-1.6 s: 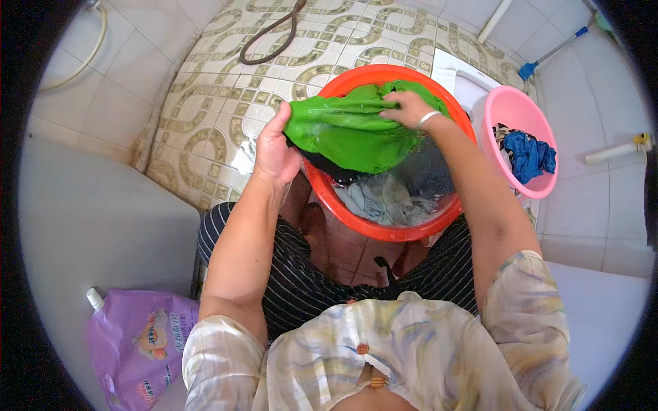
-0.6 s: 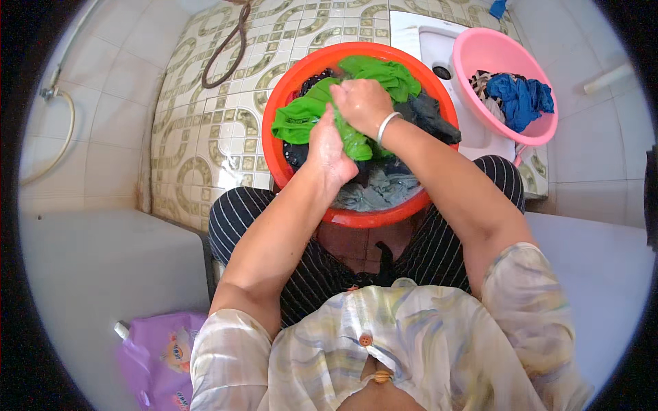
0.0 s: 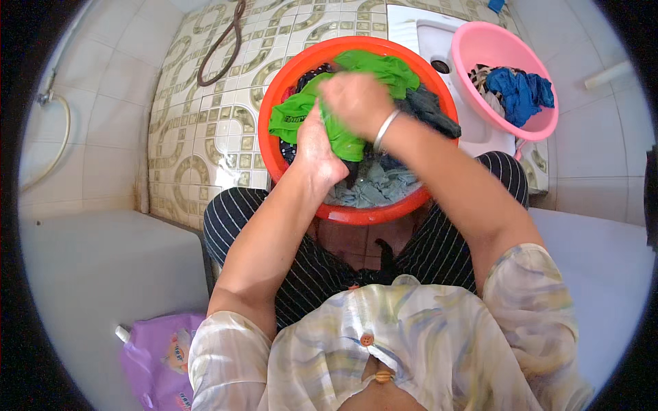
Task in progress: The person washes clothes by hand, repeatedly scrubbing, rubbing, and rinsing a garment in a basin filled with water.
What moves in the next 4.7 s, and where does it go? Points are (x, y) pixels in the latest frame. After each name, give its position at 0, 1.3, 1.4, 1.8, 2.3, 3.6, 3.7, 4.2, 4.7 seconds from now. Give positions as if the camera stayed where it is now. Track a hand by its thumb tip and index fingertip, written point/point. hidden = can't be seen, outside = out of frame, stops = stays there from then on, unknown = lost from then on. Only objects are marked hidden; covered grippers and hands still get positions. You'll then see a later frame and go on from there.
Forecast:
green garment with black trim: (344, 105) (344, 96) (339, 91) (349, 98) (342, 103) (344, 108) (344, 110) (354, 97) (347, 115)
left hand: (325, 99)/(350, 97) (296, 105)/(319, 101) (283, 106)/(305, 103) (334, 138)/(333, 110) (296, 92)/(319, 91) (273, 78)/(311, 75) (294, 86)/(321, 86) (316, 102)/(334, 96) (303, 88)/(338, 90)
right hand: (326, 98)/(338, 103) (289, 127)/(305, 126) (292, 121)/(309, 120) (398, 19)/(379, 34) (338, 82)/(336, 76) (353, 78)/(355, 75) (323, 74)/(326, 76) (285, 140)/(298, 139) (337, 65)/(346, 72)

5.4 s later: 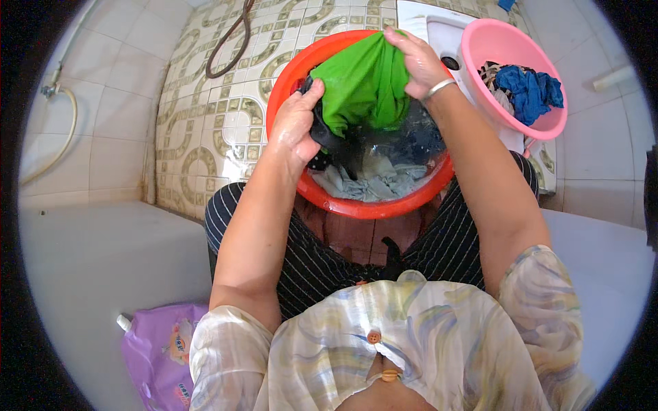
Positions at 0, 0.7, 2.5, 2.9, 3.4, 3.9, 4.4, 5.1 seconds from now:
green garment with black trim: (360, 85) (358, 109) (359, 95) (381, 84) (382, 85) (361, 88) (355, 94) (375, 89)
left hand: (319, 78)/(332, 79) (338, 80)/(369, 85) (304, 55)/(323, 63) (355, 126)/(331, 107) (312, 81)/(308, 86) (295, 73)/(295, 85) (282, 85)/(292, 76) (328, 87)/(344, 85)
right hand: (383, 32)/(373, 31) (355, 69)/(357, 67) (382, 38)/(383, 48) (394, 34)/(386, 30) (436, 27)/(427, 28) (407, 37)/(399, 37) (389, 74)/(379, 62) (302, 130)/(310, 127)

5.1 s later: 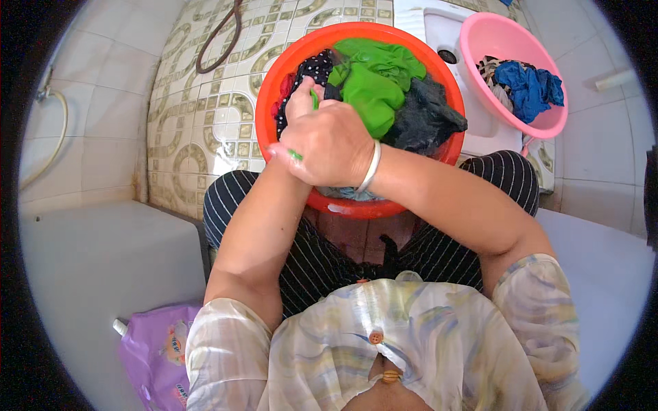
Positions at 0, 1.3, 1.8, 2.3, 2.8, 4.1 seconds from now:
green garment with black trim: (372, 84) (366, 111) (346, 109) (335, 106) (349, 98) (346, 106)
left hand: (323, 82)/(340, 79) (341, 73)/(369, 78) (300, 85)/(325, 83) (288, 82)/(307, 80) (309, 75)/(333, 73) (289, 70)/(315, 71)
right hand: (295, 127)/(304, 124) (357, 56)/(366, 62) (342, 38)/(353, 32) (382, 35)/(376, 38) (359, 54)/(356, 55) (354, 74)/(359, 79)

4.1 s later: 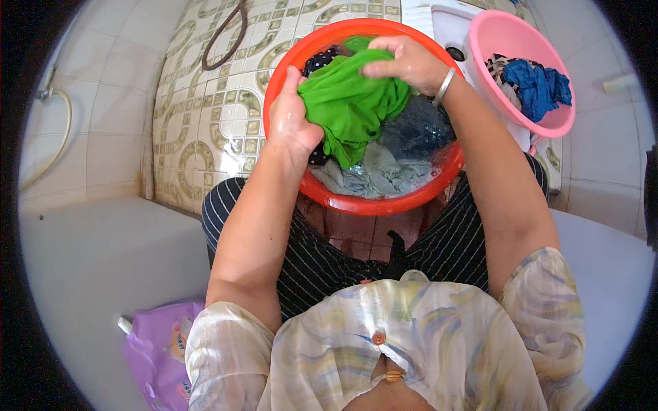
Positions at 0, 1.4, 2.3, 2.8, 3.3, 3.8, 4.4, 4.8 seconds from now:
green garment with black trim: (352, 103) (364, 113) (379, 79) (363, 100) (365, 116) (365, 109) stops
left hand: (293, 67)/(319, 67) (340, 117)/(319, 137) (323, 87)/(338, 87) (286, 40)/(296, 79) (302, 138)/(289, 140) (329, 138)/(322, 133) (296, 133)/(288, 129) (287, 127)/(277, 125)
right hand: (360, 70)/(365, 75) (382, 44)/(377, 46) (304, 130)/(305, 119) (396, 20)/(397, 35) (402, 96)/(414, 93) (406, 55)/(409, 58) (419, 70)/(417, 67) (406, 54)/(409, 56)

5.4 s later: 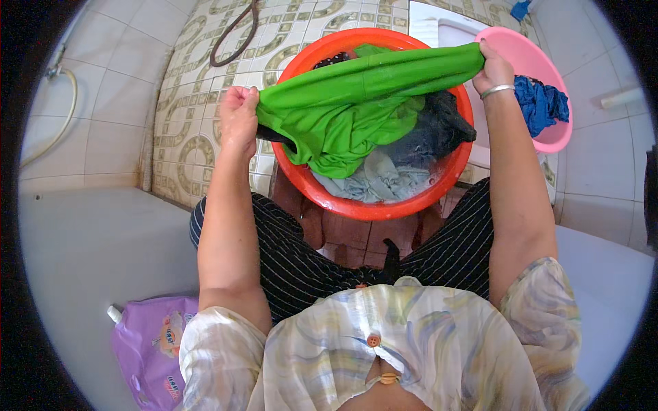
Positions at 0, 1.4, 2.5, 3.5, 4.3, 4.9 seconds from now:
green garment with black trim: (355, 103) (329, 101) (340, 79) (341, 110) (357, 128) (383, 93)
left hand: (257, 87)/(252, 93) (280, 83)/(323, 69) (325, 92)/(351, 85) (296, 87)/(329, 75) (306, 82)/(371, 89) (326, 100)/(349, 98)
right hand: (479, 40)/(476, 38) (275, 177)/(265, 145) (249, 143)/(237, 137) (320, 57)/(301, 50) (376, 107)/(378, 113) (314, 111)/(318, 110)

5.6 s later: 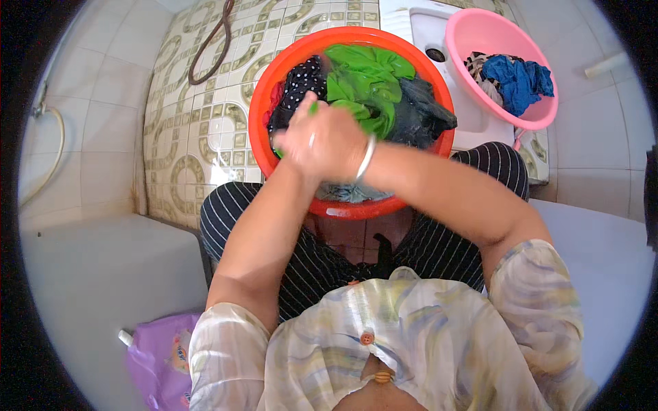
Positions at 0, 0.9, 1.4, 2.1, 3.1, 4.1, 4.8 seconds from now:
green garment with black trim: (365, 90) (358, 92) (367, 114) (355, 114) (380, 92) (350, 96) (377, 93)
left hand: (301, 95)/(321, 95) (311, 95)/(324, 96) (336, 86)/(356, 86) (307, 79)/(339, 88) (322, 94)/(342, 94) (281, 84)/(295, 74) (336, 89)/(357, 93)
right hand: (297, 148)/(304, 145) (273, 151)/(285, 148) (334, 78)/(340, 80) (346, 58)/(355, 67) (313, 106)/(323, 106) (394, 22)/(382, 27) (322, 98)/(323, 97)

